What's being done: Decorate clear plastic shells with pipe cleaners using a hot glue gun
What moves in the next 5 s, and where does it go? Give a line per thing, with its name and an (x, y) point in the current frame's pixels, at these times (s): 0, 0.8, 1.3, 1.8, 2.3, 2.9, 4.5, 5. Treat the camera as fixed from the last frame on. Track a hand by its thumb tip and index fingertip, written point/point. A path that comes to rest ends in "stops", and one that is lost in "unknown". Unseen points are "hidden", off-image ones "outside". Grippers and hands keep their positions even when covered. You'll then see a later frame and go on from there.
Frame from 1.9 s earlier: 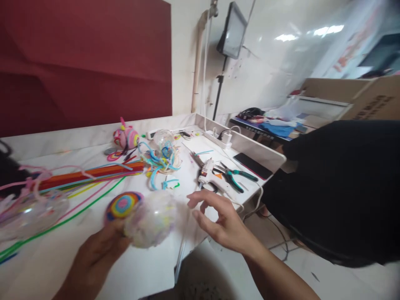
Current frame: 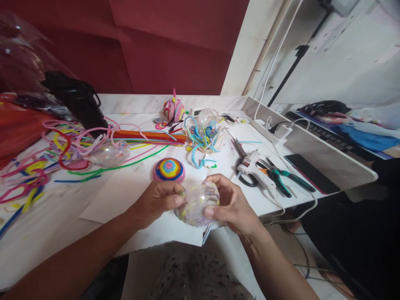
clear plastic half shell with glue residue: (197, 203) (200, 200) (206, 192) (201, 193) (208, 159) (182, 147) stops
rainbow pipe-cleaner-covered half shell: (169, 171) (169, 171) (169, 171) (169, 171) (170, 170) (167, 170) (161, 160) (161, 160)
left hand: (185, 198)/(184, 204) (178, 203)/(184, 206) (182, 190)/(184, 189) (180, 193)/(187, 194) (171, 177)/(167, 160) (166, 178)/(162, 152) (174, 118)/(173, 100) (174, 109)/(173, 104)
right hand: (205, 217)/(206, 187) (195, 218)/(201, 188) (202, 206)/(210, 181) (194, 205)/(200, 184) (201, 170)/(208, 152) (182, 151)/(183, 143) (182, 163)/(183, 150) (182, 161)/(183, 150)

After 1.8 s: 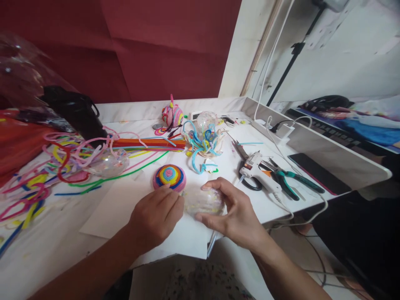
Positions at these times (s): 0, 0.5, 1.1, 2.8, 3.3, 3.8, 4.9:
clear plastic half shell with glue residue: (203, 202) (208, 166) (181, 154) stops
rainbow pipe-cleaner-covered half shell: (169, 178) (170, 178) (167, 178) (155, 174) stops
pink pipe-cleaner lion head ornament: (173, 115) (173, 115) (173, 115) (172, 114) (172, 116) (166, 112) (166, 110)
left hand: (181, 203)/(189, 203) (172, 185)/(167, 167) (168, 185)/(161, 159) (173, 123)/(171, 105) (173, 114)/(171, 110) (173, 119)/(163, 104) (167, 121)/(163, 104)
right hand: (196, 216)/(201, 192) (201, 178)/(208, 158) (181, 159)/(182, 150) (183, 169)/(183, 157) (182, 168)/(183, 157) (181, 168)/(182, 157) (181, 169)/(180, 159)

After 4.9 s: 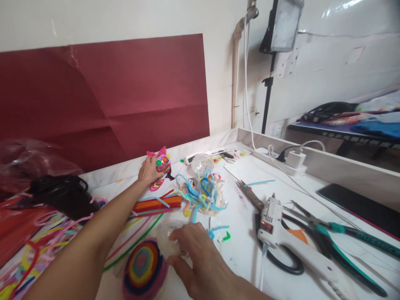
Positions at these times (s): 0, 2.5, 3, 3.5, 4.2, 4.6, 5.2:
clear plastic half shell with glue residue: (171, 238) hidden hidden (173, 245) (170, 249) (166, 257) (155, 263)
pink pipe-cleaner lion head ornament: (161, 163) (148, 172) stops

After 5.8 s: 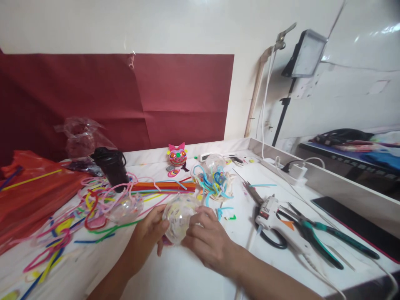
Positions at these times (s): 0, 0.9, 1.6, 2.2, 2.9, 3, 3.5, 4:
clear plastic half shell with glue residue: (181, 217) (182, 220) (188, 219) (205, 205) (201, 212) (200, 212) (196, 214) (192, 214)
rainbow pipe-cleaner-covered half shell: (165, 240) (165, 240) (165, 240) (165, 240) (173, 225) (173, 225) (166, 222) (167, 223)
left hand: (170, 218)/(172, 209) (169, 219)/(171, 204) (169, 219)/(173, 208) (157, 205)/(156, 200) (176, 241)/(172, 208) (175, 239)/(171, 207) (171, 232)/(164, 201) (170, 232)/(164, 202)
right hand: (186, 238)/(183, 244) (195, 228)/(192, 205) (206, 212)/(195, 195) (217, 198)/(209, 186) (213, 206)/(205, 194) (212, 205)/(204, 195) (207, 209)/(200, 197) (202, 208)/(198, 196)

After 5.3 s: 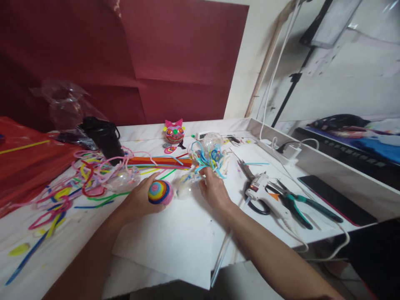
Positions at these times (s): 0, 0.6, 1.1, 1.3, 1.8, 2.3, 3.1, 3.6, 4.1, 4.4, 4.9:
clear plastic half shell with glue residue: (187, 183) (183, 189) (186, 199) (185, 199) (183, 196) (181, 197) stops
rainbow pipe-cleaner-covered half shell: (160, 193) (160, 193) (157, 191) (157, 192) (152, 195) (151, 200) (153, 201) (142, 201) (142, 201) (153, 202) (151, 200)
left hand: (163, 203)/(160, 173) (164, 202)/(160, 175) (161, 201)/(157, 173) (160, 203)/(157, 173) (155, 207)/(155, 175) (151, 210)/(155, 182) (163, 190)/(161, 174) (171, 210)/(176, 185) (165, 202)/(175, 185) (156, 212)/(162, 189) (151, 207)/(156, 187)
right hand: (203, 182)/(198, 175) (202, 189)/(182, 173) (198, 214)/(183, 182) (188, 221)/(184, 182) (186, 216)/(182, 177) (180, 220)/(180, 178) stops

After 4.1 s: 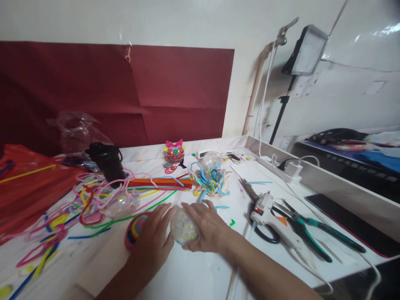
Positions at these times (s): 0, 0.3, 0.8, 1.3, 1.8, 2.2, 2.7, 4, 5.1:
clear plastic half shell with glue residue: (185, 226) (185, 226) (183, 226) (184, 221) (186, 215) (186, 218) (185, 215) (189, 210) (188, 215)
rainbow pipe-cleaner-covered half shell: (138, 229) (154, 230) (151, 227) (149, 227) (143, 231) (145, 229) (145, 227) (169, 212) (165, 214)
left hand: (166, 230)/(176, 209) (156, 241)/(163, 213) (150, 235)/(157, 211) (154, 235)/(157, 206) (148, 211)/(146, 196) (149, 244)/(148, 212) (148, 242)/(145, 205) (177, 226)/(168, 196) (177, 227)/(164, 198)
right hand: (185, 253)/(182, 205) (185, 253)/(182, 205) (184, 252)/(181, 203) (185, 247)/(184, 200) (187, 236)/(187, 193) (188, 240)/(186, 198) (184, 237)/(185, 195) (182, 235)/(188, 191) (181, 241)/(183, 193)

